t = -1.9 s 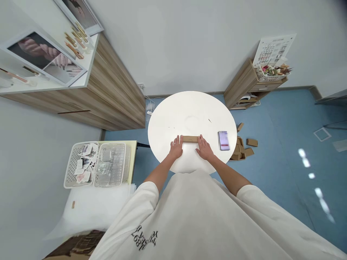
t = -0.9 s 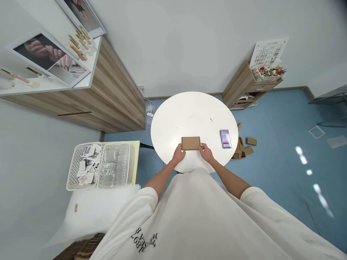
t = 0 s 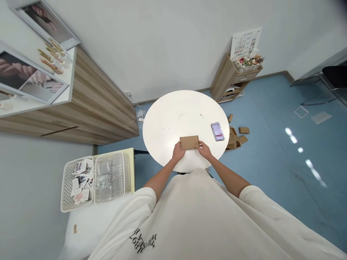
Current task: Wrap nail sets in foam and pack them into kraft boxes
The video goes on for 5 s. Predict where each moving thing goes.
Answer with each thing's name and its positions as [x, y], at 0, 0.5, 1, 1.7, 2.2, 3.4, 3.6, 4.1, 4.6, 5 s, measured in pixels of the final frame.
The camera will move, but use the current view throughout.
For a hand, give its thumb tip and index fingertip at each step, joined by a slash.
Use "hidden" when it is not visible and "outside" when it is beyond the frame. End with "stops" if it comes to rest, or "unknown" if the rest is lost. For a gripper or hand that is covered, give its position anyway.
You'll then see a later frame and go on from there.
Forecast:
small kraft box: [189, 142] [222, 140] [250, 137] [245, 141] [245, 141] hidden hidden hidden hidden hidden
left hand: [185, 149]/[183, 141] [220, 148]/[218, 138] [250, 145]/[247, 137] [243, 148]/[242, 142] [234, 148]/[232, 142] [161, 177]/[158, 169] [154, 181]/[151, 175] [145, 188]/[142, 183] [115, 182]/[113, 174] [99, 179]/[97, 172]
right hand: [197, 146]/[198, 141] [236, 144]/[234, 141] [267, 143]/[267, 140] [259, 148]/[256, 146] [247, 146]/[243, 143] [171, 168]/[169, 165] [163, 169]/[160, 167] [151, 174]/[149, 172] [126, 170]/[124, 168] [109, 173]/[107, 171]

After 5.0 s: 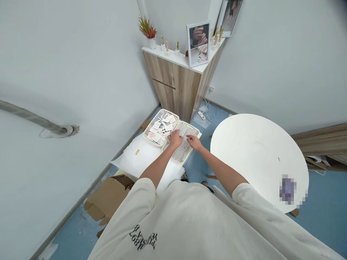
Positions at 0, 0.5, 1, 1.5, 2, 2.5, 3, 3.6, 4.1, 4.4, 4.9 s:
clear plastic case: hidden [180, 134] [181, 133] [206, 134] [244, 160] [253, 171] [253, 171] [255, 170] [255, 170] [255, 171] [251, 168]
left hand: [180, 137]/[180, 131] [179, 136]/[179, 131] [180, 135]/[180, 131] [207, 140]/[203, 133] [241, 165]/[242, 157] [248, 176]/[253, 171] [249, 177]/[249, 171] [253, 170]/[252, 167] [254, 168]/[252, 167] [254, 167]/[251, 167] [244, 171]/[245, 166]
right hand: [188, 139]/[185, 136] [183, 138]/[181, 133] [183, 134]/[181, 132] [209, 140]/[207, 137] [251, 165]/[248, 160] [257, 180]/[253, 174] [259, 180]/[256, 174] [261, 175]/[258, 172] [261, 171]/[256, 171] [259, 173]/[256, 173] [261, 171]/[259, 165]

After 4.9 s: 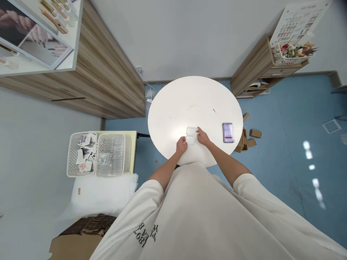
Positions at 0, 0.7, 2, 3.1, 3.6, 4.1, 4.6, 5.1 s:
card of press-on nails: hidden hidden hidden [72, 158] [118, 139] [167, 137] [188, 141] [194, 141]
left hand: [186, 144]/[186, 138] [181, 144]/[181, 139] [84, 165]/[84, 158] [72, 159]/[68, 157] [119, 143]/[114, 136] [161, 136]/[163, 135] [186, 141]/[184, 141] [185, 143]/[185, 138]
right hand: [198, 134]/[197, 129] [196, 140]/[193, 135] [100, 158]/[98, 156] [92, 157]/[92, 156] [121, 142]/[126, 138] [171, 137]/[171, 134] [191, 141]/[193, 140] [198, 141]/[197, 141]

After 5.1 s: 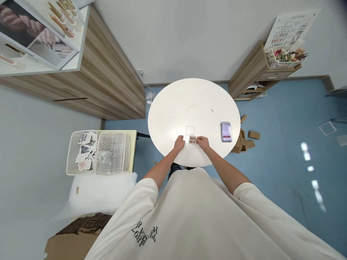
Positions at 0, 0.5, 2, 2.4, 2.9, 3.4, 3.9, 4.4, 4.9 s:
clear plastic case: [190, 136] [190, 135] [188, 135] [188, 135] [185, 135] [165, 132] stops
card of press-on nails: [193, 139] [190, 140] [188, 136] [188, 136] [185, 135] [165, 132] stops
left hand: [184, 142]/[184, 137] [187, 142]/[185, 138] [183, 142]/[185, 135] [184, 147]/[188, 141] [180, 148]/[184, 141] [159, 146]/[164, 137] [159, 147]/[164, 137] [164, 166]/[165, 156] [150, 187]/[151, 179]
right hand: [196, 140]/[196, 139] [195, 140]/[193, 139] [192, 137]/[193, 134] [191, 147]/[190, 139] [187, 148]/[187, 139] [168, 145]/[167, 136] [173, 145]/[173, 138] [176, 160]/[174, 154] [163, 177]/[161, 171]

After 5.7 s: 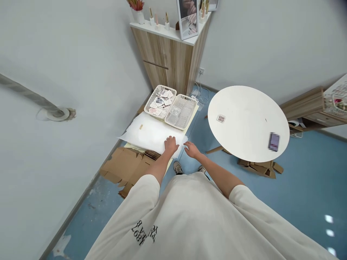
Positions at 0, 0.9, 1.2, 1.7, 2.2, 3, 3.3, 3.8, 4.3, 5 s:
white foam sheet: [158, 136] [158, 136] [161, 138] [182, 142] [218, 137] [229, 133] [231, 133] [237, 128] stops
left hand: [178, 144]/[175, 140] [176, 145]/[173, 144] [182, 148]/[179, 148] [195, 144]/[196, 144] [219, 141]/[218, 135] [233, 143]/[233, 138] [235, 140]/[236, 135] [236, 138]/[238, 134] [234, 136]/[237, 133] [221, 118]/[225, 117]
right hand: [186, 148]/[183, 144] [180, 144]/[179, 141] [184, 138]/[185, 134] [207, 139]/[206, 134] [242, 135]/[237, 132] [248, 143]/[244, 139] [249, 144]/[245, 138] [245, 140]/[244, 136] [243, 139]/[241, 135] [243, 137]/[240, 134]

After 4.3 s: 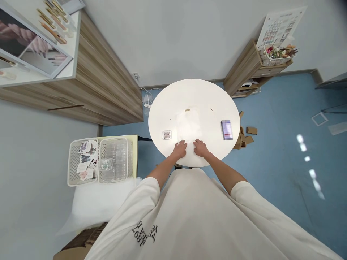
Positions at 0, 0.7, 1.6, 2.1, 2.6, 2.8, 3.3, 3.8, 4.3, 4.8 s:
clear plastic case: [167, 135] [167, 135] [190, 135] [190, 133] [190, 133] [190, 133] [190, 133] [191, 134] [191, 137] [191, 141]
card of press-on nails: [167, 135] [167, 135] [190, 135] [191, 133] [191, 133] [191, 133] hidden hidden hidden hidden
white foam sheet: [189, 132] [189, 131] [189, 131] [189, 131] [190, 130] [189, 127] [189, 125] [189, 126] [188, 129] [189, 132]
left hand: [185, 151]/[188, 144] [164, 139]/[168, 134] [187, 140]/[189, 135] [187, 138]/[189, 133] [189, 147]/[189, 141] [186, 139]/[187, 139] [186, 138]/[190, 134] [186, 139]/[191, 133] [189, 143]/[190, 138] [188, 143]/[189, 141]
right hand: [196, 148]/[193, 143] [194, 148]/[191, 144] [200, 148]/[196, 144] [201, 146]/[198, 145] [200, 142]/[199, 142] [199, 142]/[198, 138] [197, 134]/[197, 135] [197, 133]/[197, 132] [196, 143]/[191, 139] [195, 142]/[192, 141]

